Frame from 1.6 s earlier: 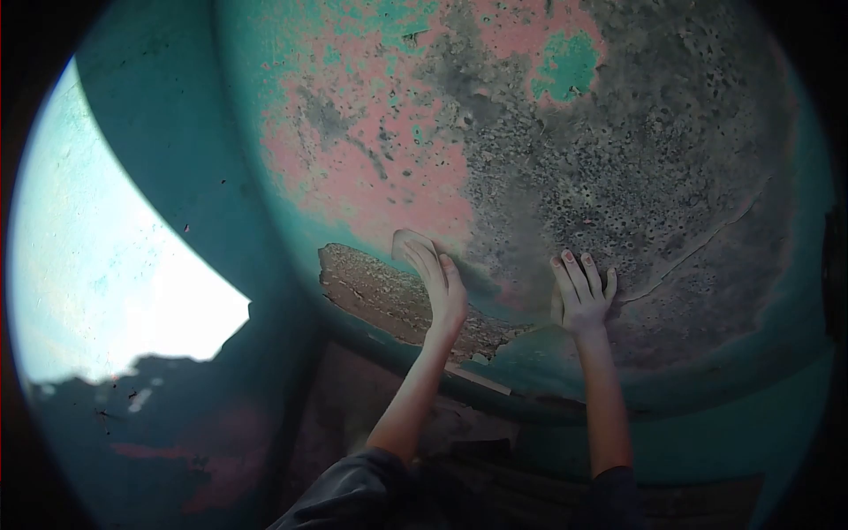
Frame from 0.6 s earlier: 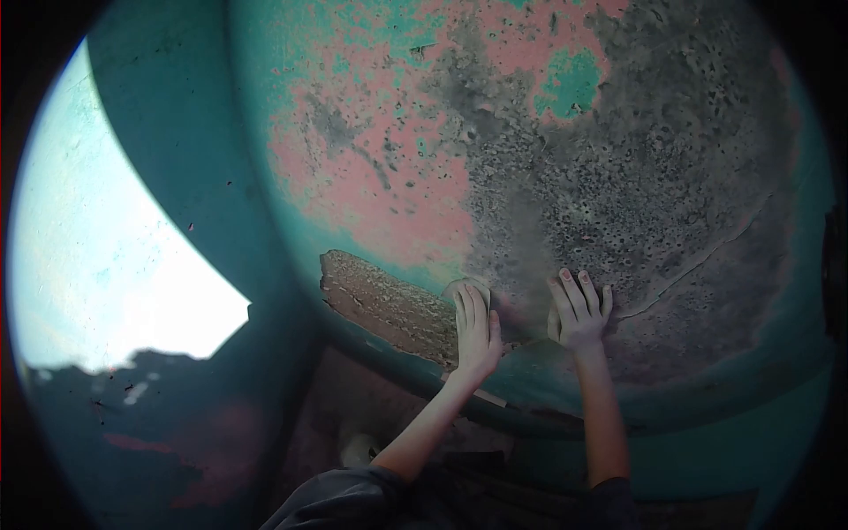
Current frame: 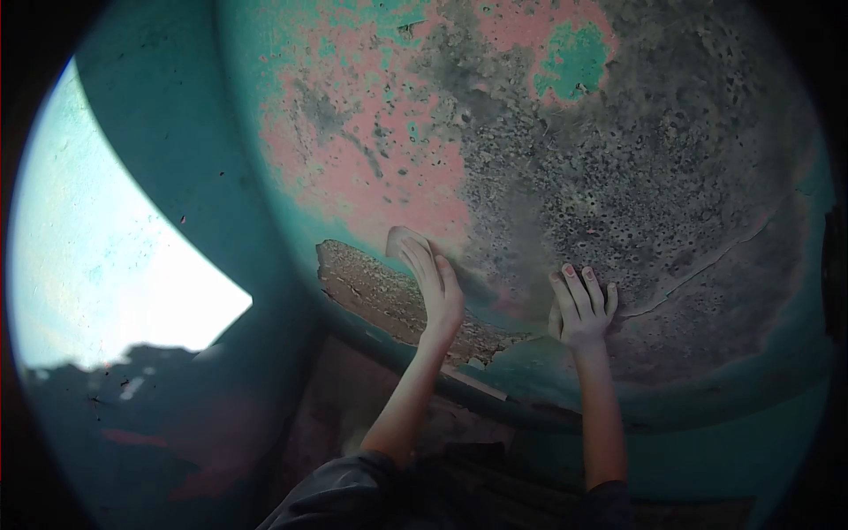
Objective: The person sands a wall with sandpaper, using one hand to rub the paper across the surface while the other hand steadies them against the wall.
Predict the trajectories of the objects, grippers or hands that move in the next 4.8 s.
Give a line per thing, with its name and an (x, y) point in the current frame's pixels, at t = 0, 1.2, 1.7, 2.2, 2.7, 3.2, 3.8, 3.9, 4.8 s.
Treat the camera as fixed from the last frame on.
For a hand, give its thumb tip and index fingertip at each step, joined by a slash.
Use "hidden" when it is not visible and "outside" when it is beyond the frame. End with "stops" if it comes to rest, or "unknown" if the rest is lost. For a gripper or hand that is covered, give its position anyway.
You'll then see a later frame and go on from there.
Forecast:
folded sheet of sandpaper: (409, 246) (451, 271) (414, 267) (475, 304) (440, 275) (437, 271) (434, 265) (453, 283) (408, 205)
left hand: (445, 258)/(411, 239) (486, 289)/(452, 261) (447, 272)/(413, 259) (495, 318)/(466, 289) (468, 286)/(437, 264) unknown

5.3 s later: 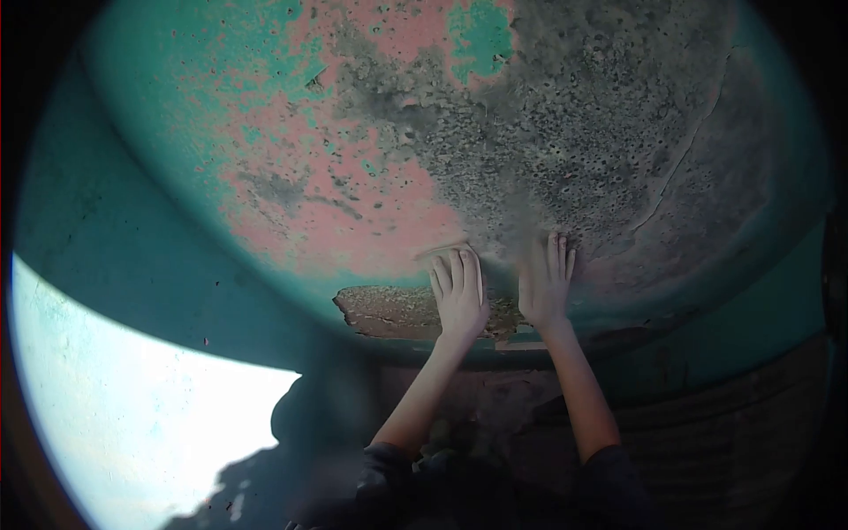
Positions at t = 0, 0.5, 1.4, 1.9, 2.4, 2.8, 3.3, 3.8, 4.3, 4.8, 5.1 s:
folded sheet of sandpaper: (447, 260) (441, 235) (435, 268) (406, 268) (394, 267) (372, 254) (324, 213) (312, 230) (320, 223) (286, 218) (270, 209)
left hand: (478, 275)/(457, 246) (477, 258)/(456, 224) (471, 270)/(434, 255) (445, 253)/(407, 254) (432, 254)/(394, 254) (412, 243)/(374, 240) (368, 198)/(322, 193) (358, 233)/(316, 214) (365, 229)/(330, 204) (337, 214)/(299, 192) (323, 206)/(282, 186)
right hand: (526, 270)/(536, 239) (520, 280)/(535, 250) (578, 226)/(580, 197) (581, 230)/(579, 200) (583, 236)/(582, 200) (580, 233)/(580, 200) (472, 206)/(454, 172) (467, 208)/(452, 173) (472, 204)/(455, 175) stops

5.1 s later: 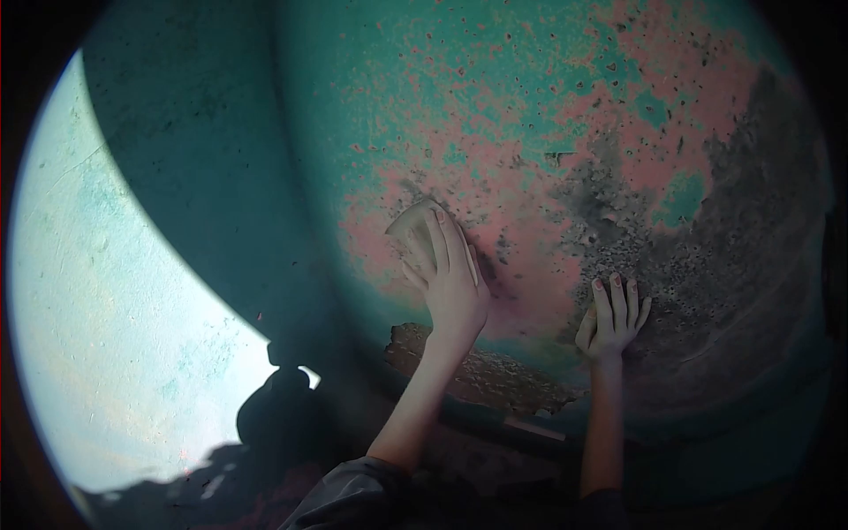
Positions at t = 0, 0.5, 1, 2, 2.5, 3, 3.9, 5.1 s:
folded sheet of sandpaper: (419, 231) (445, 255) (446, 254) (438, 241) (416, 223) (456, 273) (468, 271) (475, 268)
left hand: (473, 254)/(443, 216) (488, 281)/(470, 242) (488, 279)/(469, 238) (486, 268)/(470, 224) (463, 250)/(439, 210) (490, 302)/(478, 262) (494, 305)/(492, 266) (505, 305)/(501, 263)
right hand: (598, 307)/(598, 282) (598, 305)/(598, 282) (599, 308)/(600, 284) (600, 308)/(600, 287) (602, 309)/(603, 287) (601, 308)/(603, 287) (602, 310)/(601, 288) (580, 317)/(596, 291)

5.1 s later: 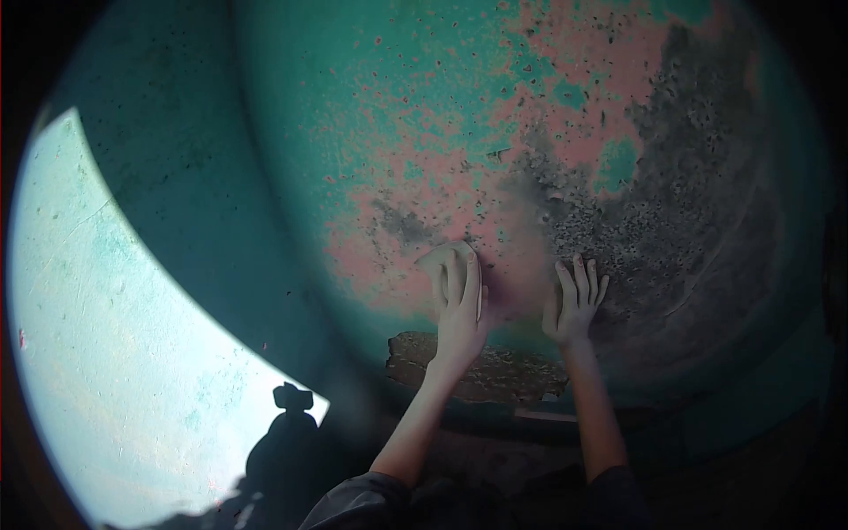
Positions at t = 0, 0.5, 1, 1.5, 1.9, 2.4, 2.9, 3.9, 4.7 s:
folded sheet of sandpaper: (449, 265) (543, 280) (570, 260) (605, 272) (591, 295) (574, 319) (561, 338) (583, 353) (622, 346)
left hand: (482, 293)/(471, 256) (529, 316)/(549, 275) (544, 323)/(559, 258) (537, 299)/(519, 257) (538, 301)/(514, 263) (536, 302)/(511, 262) (537, 301)/(513, 258) (536, 296)/(499, 257) (601, 331)/(582, 289)
right hand: (554, 291)/(562, 265) (556, 319)/(558, 299) (543, 299)/(550, 257) (569, 290)/(598, 254) unknown

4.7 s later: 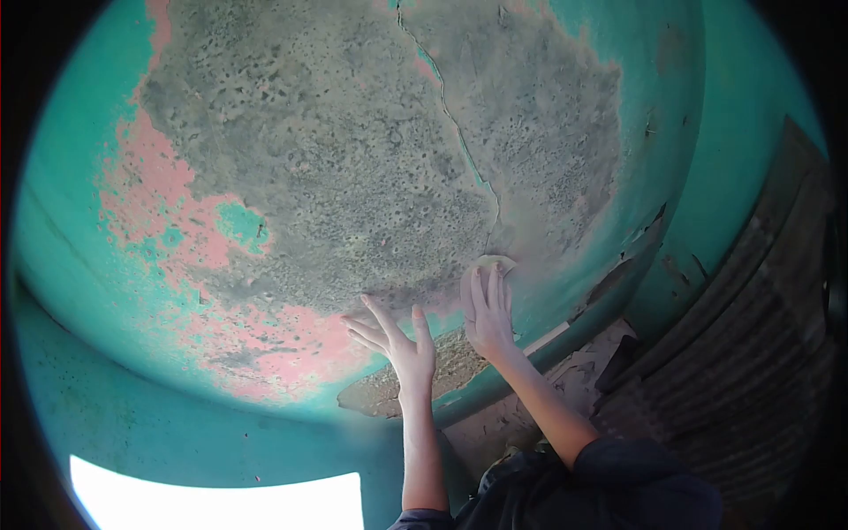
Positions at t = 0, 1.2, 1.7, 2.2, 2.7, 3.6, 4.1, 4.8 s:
folded sheet of sandpaper: (488, 281) (531, 236) (545, 208) (532, 220) (529, 217) (529, 196) (539, 209) (532, 218)
left hand: (420, 310)/(364, 297) (459, 266)/(413, 250) stops
right hand: (471, 310)/(478, 271) (507, 265)/(517, 224) (521, 241)/(527, 205) (513, 248)/(512, 210) (513, 254)/(508, 210) (525, 221)/(498, 202) (539, 233)/(513, 208) (520, 252)/(505, 211)

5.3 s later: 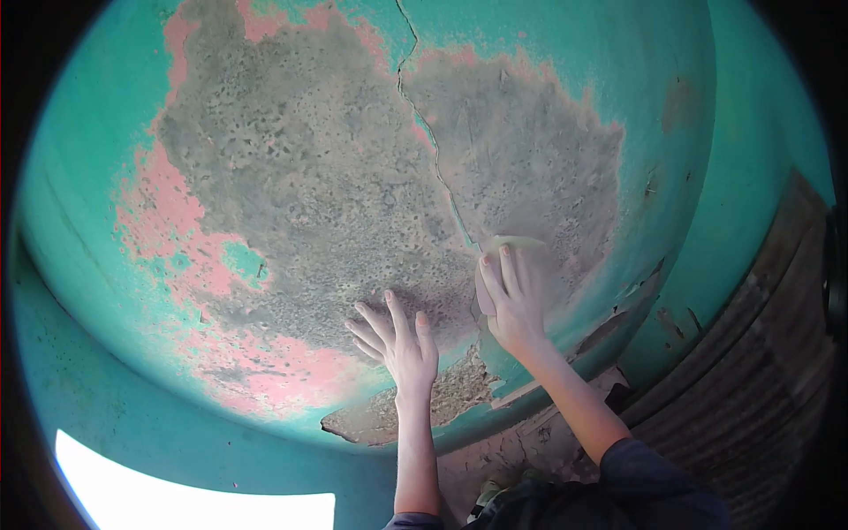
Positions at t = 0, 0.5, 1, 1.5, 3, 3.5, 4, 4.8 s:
folded sheet of sandpaper: (510, 270) (493, 273) (453, 231) (430, 257) (437, 275) (433, 293) (450, 306) (508, 319)
left hand: (422, 318)/(385, 295) (421, 315)/(384, 298) (419, 331)/(393, 307) (350, 343)/(324, 314) (381, 332)/(341, 311) unknown
right hand: (492, 304)/(484, 260) (475, 307)/(469, 261) (430, 278)/(417, 228) (411, 288)/(418, 235) (419, 314)/(425, 260) (413, 326)/(415, 284) (423, 334)/(435, 300) (486, 331)/(507, 308)

